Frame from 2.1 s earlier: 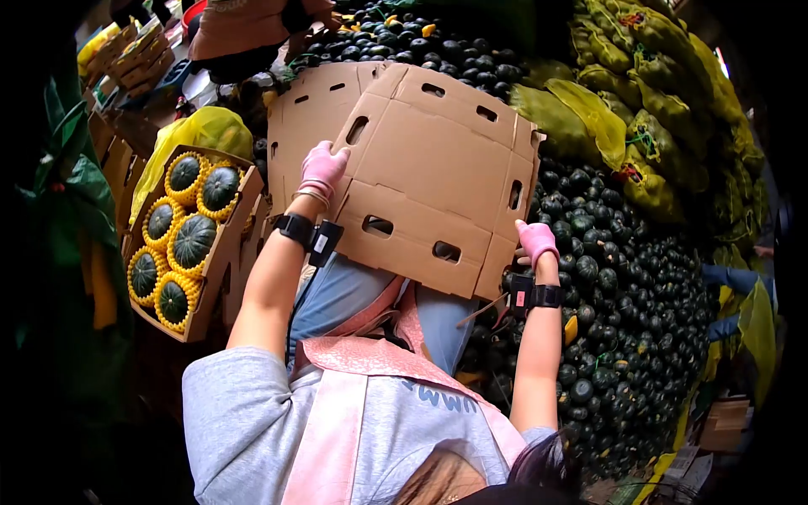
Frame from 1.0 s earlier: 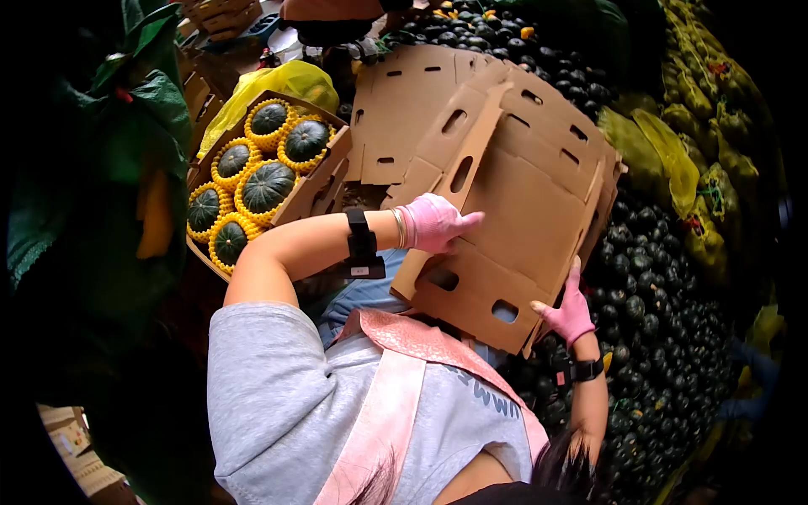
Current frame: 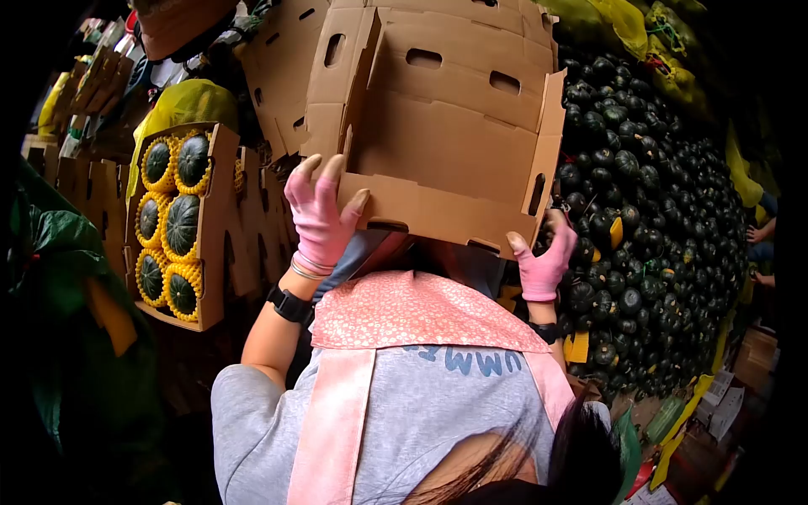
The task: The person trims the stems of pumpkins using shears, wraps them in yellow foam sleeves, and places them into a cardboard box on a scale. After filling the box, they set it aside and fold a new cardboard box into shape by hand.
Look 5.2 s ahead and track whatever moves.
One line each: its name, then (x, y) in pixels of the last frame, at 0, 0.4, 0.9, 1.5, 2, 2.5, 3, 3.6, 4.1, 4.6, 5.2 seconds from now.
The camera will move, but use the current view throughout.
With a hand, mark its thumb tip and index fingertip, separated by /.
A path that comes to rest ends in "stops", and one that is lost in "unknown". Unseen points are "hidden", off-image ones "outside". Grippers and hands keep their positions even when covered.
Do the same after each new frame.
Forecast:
brown cardboard box: (444, 158) (449, 179) (436, 203) (437, 227) (572, 273) hidden hidden hidden hidden hidden hidden
brown cardboard box: (442, 19) (442, 19) (442, 19) (442, 19) (436, 66) (430, 73) (437, 70) (452, 112) (462, 181) (459, 166) (444, 179)
left hand: (366, 190)/(352, 166) (371, 258)/(377, 246) (391, 120)/(402, 106) (401, 153)/(405, 127) (386, 118)/(361, 76) (327, 79)/(305, 76) (301, 77)/(293, 77) (346, 193)/(359, 155) (357, 269)/(355, 235) (395, 235)/(412, 201) (385, 261)/(430, 245)
right hand: (508, 235)/(538, 217) (468, 264)/(466, 255) (549, 182)/(542, 156) (525, 206)/(525, 160) (621, 250)/(620, 235) (540, 127)/(545, 135) (555, 136)/(562, 136) (546, 203)/(547, 178) (517, 282)/(516, 262) (475, 260)/(499, 213) (503, 181)/(505, 153)

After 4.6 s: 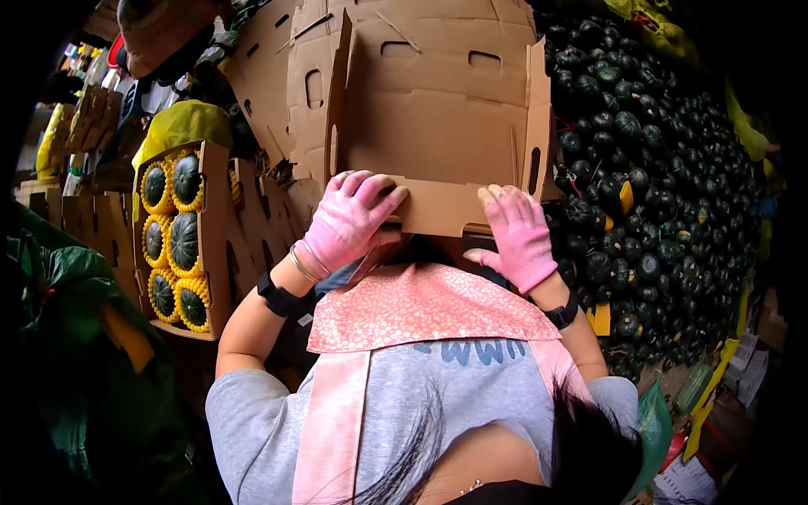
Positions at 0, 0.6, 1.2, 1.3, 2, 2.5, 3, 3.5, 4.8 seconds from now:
brown cardboard box: (436, 145) (428, 161) (444, 166) (437, 169) (435, 190) (447, 214) (508, 207) hidden hidden
brown cardboard box: (423, 19) (423, 19) (423, 19) (423, 19) (423, 19) (423, 19) (423, 19) (423, 19) (422, 166)
left hand: (389, 225)/(401, 188) (385, 252)/(429, 231) (409, 52)/(399, 53) (404, 36)/(395, 38) (350, 121)/(356, 111) (361, 164)/(372, 139) (411, 112)/(405, 71) (270, 124)/(256, 119) (329, 236)/(326, 222)
right hand: (477, 241)/(494, 189) (498, 156)/(496, 127) (527, 112)/(550, 78) (522, 106)/(526, 89) (543, 141)/(533, 129) (548, 172)/(540, 155) (580, 175)/(576, 158) (588, 153)/(597, 140) (562, 226)/(564, 223)

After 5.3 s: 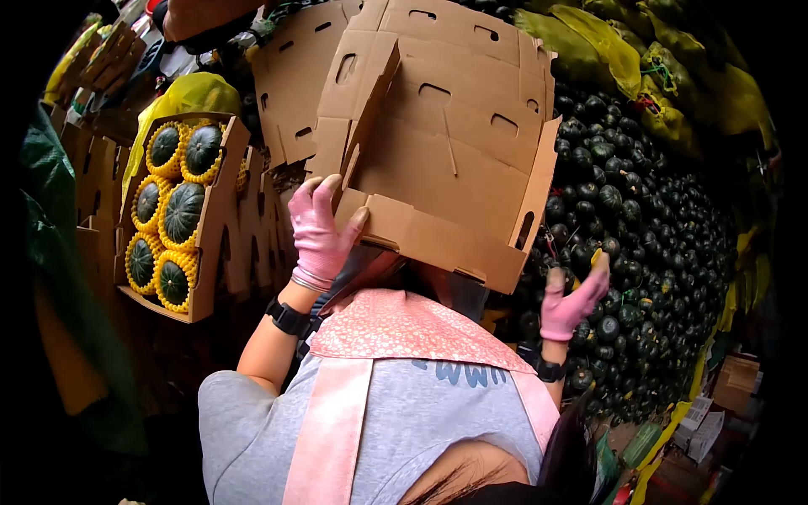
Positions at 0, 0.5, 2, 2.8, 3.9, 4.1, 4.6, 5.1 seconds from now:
brown cardboard box: (444, 177) (439, 193) (440, 239) hidden hidden hidden hidden hidden
brown cardboard box: (448, 44) (448, 44) (448, 44) (442, 96) (453, 122) (454, 143) (480, 156) (497, 169)
left hand: (354, 201)/(347, 185) (385, 262)/(384, 240) (411, 168)/(420, 150) (337, 96)/(322, 102) (335, 116)/(315, 88) (336, 145)/(320, 99) (356, 171)/(351, 132) (363, 143)/(349, 124)
right hand: (545, 266)/(585, 248) (449, 223)/(463, 210) (495, 201)/(502, 182) (530, 145)/(538, 158) (545, 188)/(569, 175) (547, 204)/(560, 191) (533, 232)/(565, 191) (576, 220)/(582, 212)

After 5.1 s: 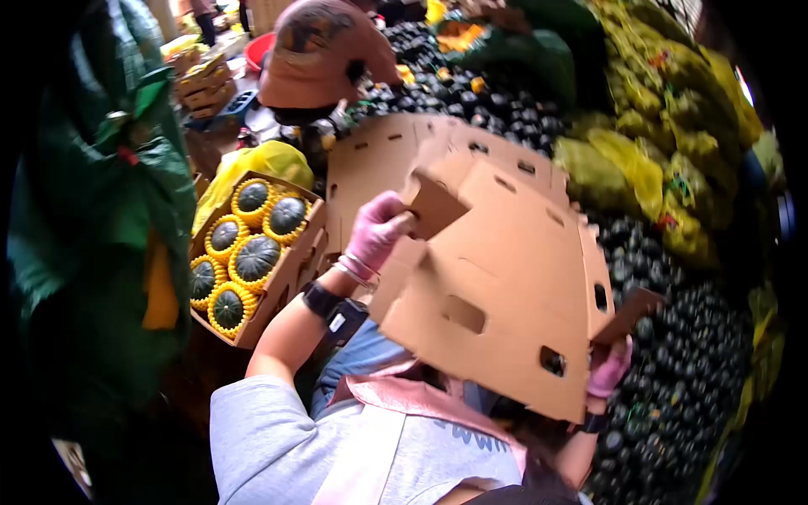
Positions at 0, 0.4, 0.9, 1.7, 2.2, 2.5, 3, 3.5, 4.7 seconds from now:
brown cardboard box: (505, 278) (477, 301) (482, 283) (476, 317) (464, 346) (470, 342) (549, 443) (549, 443) hidden
brown cardboard box: hidden (510, 199) (510, 199) (510, 199) (510, 199) (510, 199) (488, 265) (487, 260) (474, 287)
left hand: (420, 252)/(413, 236) (390, 340)/(392, 323) (407, 340)/(412, 330) (433, 257)/(427, 244) (434, 304)/(444, 274) (458, 289)/(470, 269) (397, 239)/(386, 232) (400, 244)/(387, 245) (392, 338)/(394, 325)
right hand: (578, 334)/(584, 328) (511, 389)/(516, 384) (481, 374)/(485, 360) (550, 313)/(555, 307) (505, 340)/(514, 296) (518, 310)/(524, 301) (581, 376)/(590, 366) (562, 309)/(570, 310) (518, 379)/(521, 370)

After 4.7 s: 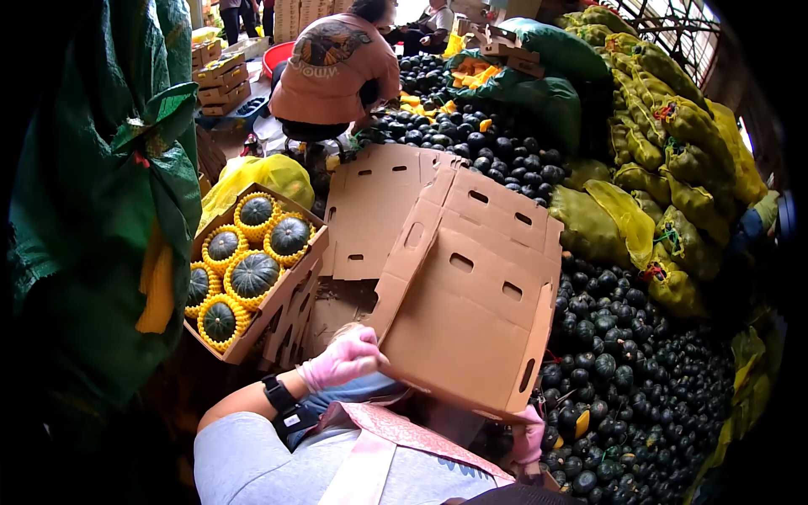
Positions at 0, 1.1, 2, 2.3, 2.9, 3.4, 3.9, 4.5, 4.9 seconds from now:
brown cardboard box: (467, 328) (440, 366) (455, 384) (557, 445) hidden hidden hidden hidden hidden
brown cardboard box: (492, 217) (492, 217) (492, 217) (485, 266) (497, 249) (502, 244) (500, 269) (488, 314) (506, 298)
left hand: (383, 371)/(385, 358) (418, 299)/(428, 294) (440, 319)/(459, 308) (404, 302)/(397, 270) (400, 271)/(384, 261) (402, 274)/(392, 249) (383, 310)/(409, 291) (376, 371)/(390, 354) (420, 325)/(436, 305)
right hand: (500, 417)/(504, 409) (526, 356)/(522, 344) (507, 340)/(514, 335) (605, 445)/(604, 438) (542, 336)/(552, 330) (537, 354)/(551, 336) (520, 384)/(525, 354) (510, 410)/(514, 405) (498, 378)/(531, 357)

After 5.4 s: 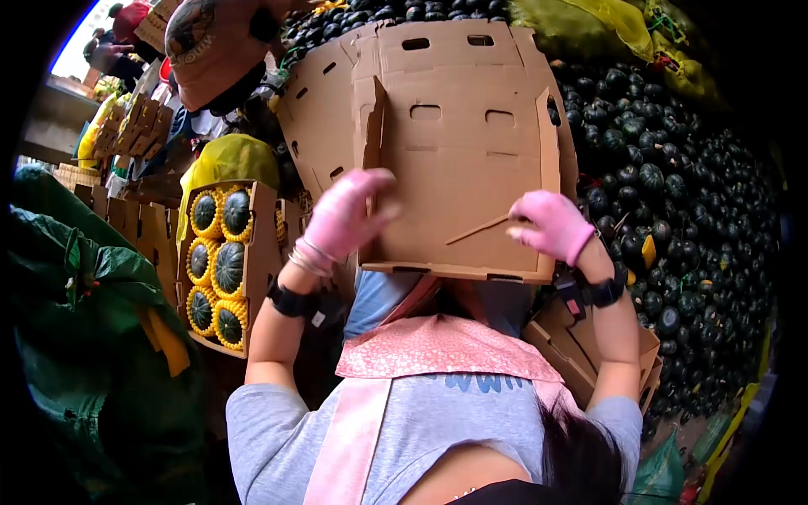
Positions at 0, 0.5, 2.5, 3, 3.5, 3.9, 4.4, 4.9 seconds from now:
brown cardboard box: (461, 189) (461, 205) (449, 277) (757, 259) (600, 413) stops
brown cardboard box: (448, 63) (448, 63) (448, 63) (458, 128) (461, 129) (464, 164) (457, 255) (466, 195)
left hand: (393, 213)/(390, 183) (382, 150)/(378, 117) (422, 205)/(435, 177) (371, 166)/(354, 160) (377, 160)/(352, 144) (379, 202)/(369, 190) (360, 320)/(355, 311) (365, 253)/(363, 237)
right hand: (509, 236)/(509, 219) (530, 170)/(540, 157) (513, 205)/(517, 194) (697, 232)/(683, 217) (585, 166)/(595, 155) (570, 212)/(570, 203) (551, 325)/(559, 316) (548, 280)/(550, 296)

